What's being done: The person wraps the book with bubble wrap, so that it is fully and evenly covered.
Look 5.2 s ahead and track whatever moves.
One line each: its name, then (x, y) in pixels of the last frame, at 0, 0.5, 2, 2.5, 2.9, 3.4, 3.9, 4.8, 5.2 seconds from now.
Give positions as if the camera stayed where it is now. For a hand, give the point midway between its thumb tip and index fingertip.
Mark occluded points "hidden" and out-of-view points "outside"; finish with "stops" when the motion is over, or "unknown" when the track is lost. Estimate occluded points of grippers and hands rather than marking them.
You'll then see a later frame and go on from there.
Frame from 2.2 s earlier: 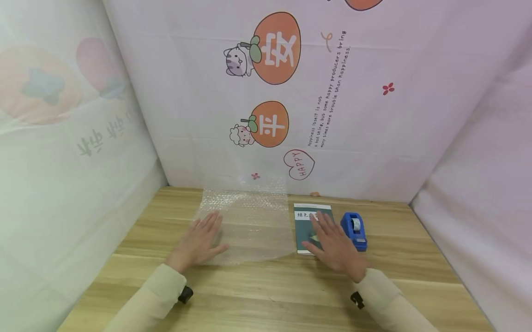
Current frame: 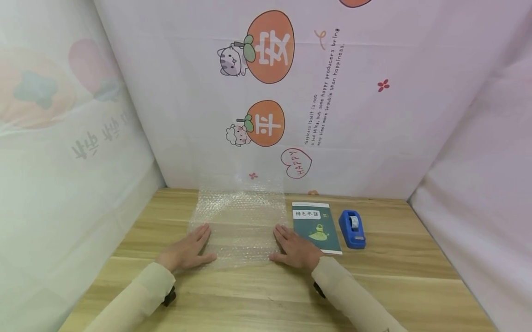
clear bubble wrap sheet: (241, 225) (242, 226) (249, 231) (251, 235) (251, 235) (248, 236) (245, 234) (246, 231) (237, 229)
left hand: (218, 242) (222, 244) (232, 233) (233, 239) (233, 244) (230, 247) (228, 245) (230, 233) (240, 229)
right hand: (278, 242) (276, 240) (280, 247) (284, 251) (284, 252) (278, 253) (272, 252) (271, 247) (282, 237)

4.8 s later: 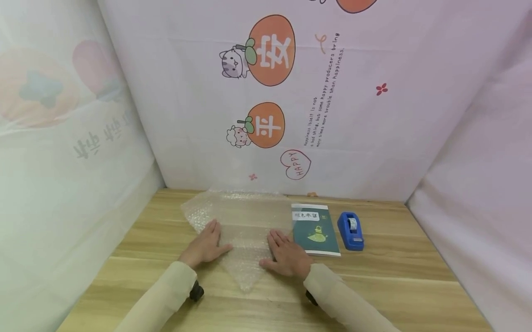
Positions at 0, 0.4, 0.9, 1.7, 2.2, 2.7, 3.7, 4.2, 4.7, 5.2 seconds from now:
clear bubble wrap sheet: (246, 230) (230, 232) stops
left hand: (229, 233) (239, 230) (276, 232) (300, 237) (304, 238) (302, 239) (306, 239) stops
right hand: (270, 247) (281, 238) (314, 230) (338, 236) (337, 235) (333, 239) (334, 237) (336, 237) (340, 237) (342, 237)

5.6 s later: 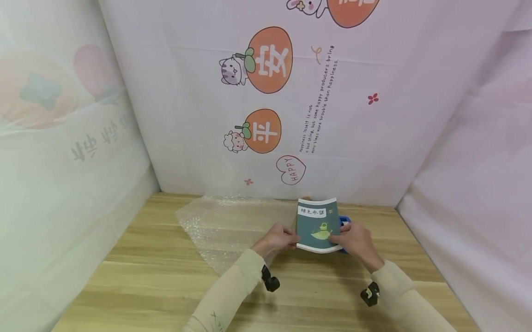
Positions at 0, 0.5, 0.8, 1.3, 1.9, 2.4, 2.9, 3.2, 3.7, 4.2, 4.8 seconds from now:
clear bubble wrap sheet: (234, 230) (234, 230) (234, 230) (234, 230) (234, 230) (234, 230) (234, 230) (234, 230) (234, 230) (234, 230) (242, 251)
teal book: (318, 225) (315, 218) (306, 213) (282, 209) (253, 211) (246, 220) (242, 223) stops
left hand: (305, 240) (300, 232) (291, 228) (268, 226) (239, 229) (233, 236) (230, 239) (228, 239) (227, 241) (223, 239) (223, 245)
right hand: (340, 237) (336, 231) (327, 227) (302, 221) (274, 222) (266, 228) (263, 232) (261, 233) (261, 237) (265, 236) (270, 238)

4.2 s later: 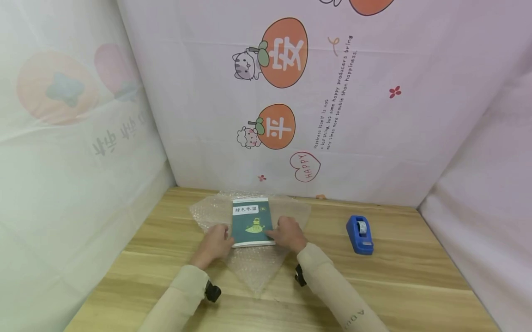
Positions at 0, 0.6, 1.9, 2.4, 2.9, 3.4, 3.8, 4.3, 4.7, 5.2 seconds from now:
clear bubble wrap sheet: (252, 252) (252, 251) (269, 256) (280, 259) (287, 261) stops
teal book: (253, 222) (252, 222) (269, 227) (280, 230) (288, 232) stops
left hand: (235, 235) (235, 241) (252, 247) (263, 250) unknown
right hand: (277, 234) (282, 236) (299, 251) unknown

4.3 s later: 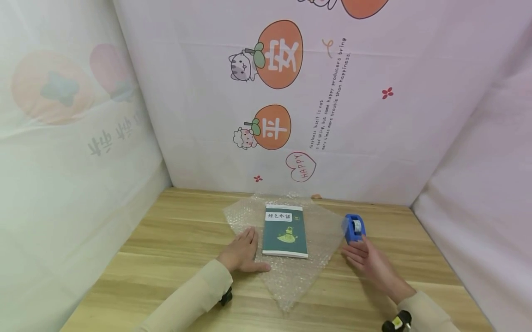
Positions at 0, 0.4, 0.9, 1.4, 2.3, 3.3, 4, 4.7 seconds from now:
right hand: (362, 240) (357, 237) (346, 232) (335, 225) (323, 217) (303, 223) (296, 232) (295, 234)

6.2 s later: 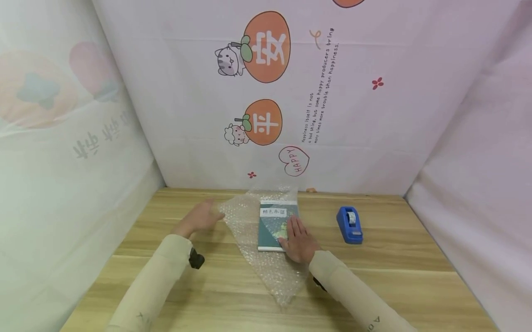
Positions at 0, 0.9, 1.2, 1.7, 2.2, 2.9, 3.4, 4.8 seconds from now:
clear bubble wrap sheet: (269, 254) (269, 253) (269, 253) (269, 253) (270, 253) (274, 253) (277, 253) (282, 252)
left hand: (225, 207) (232, 210) (234, 213) (240, 217) (245, 211) (261, 207) (271, 209) (279, 215)

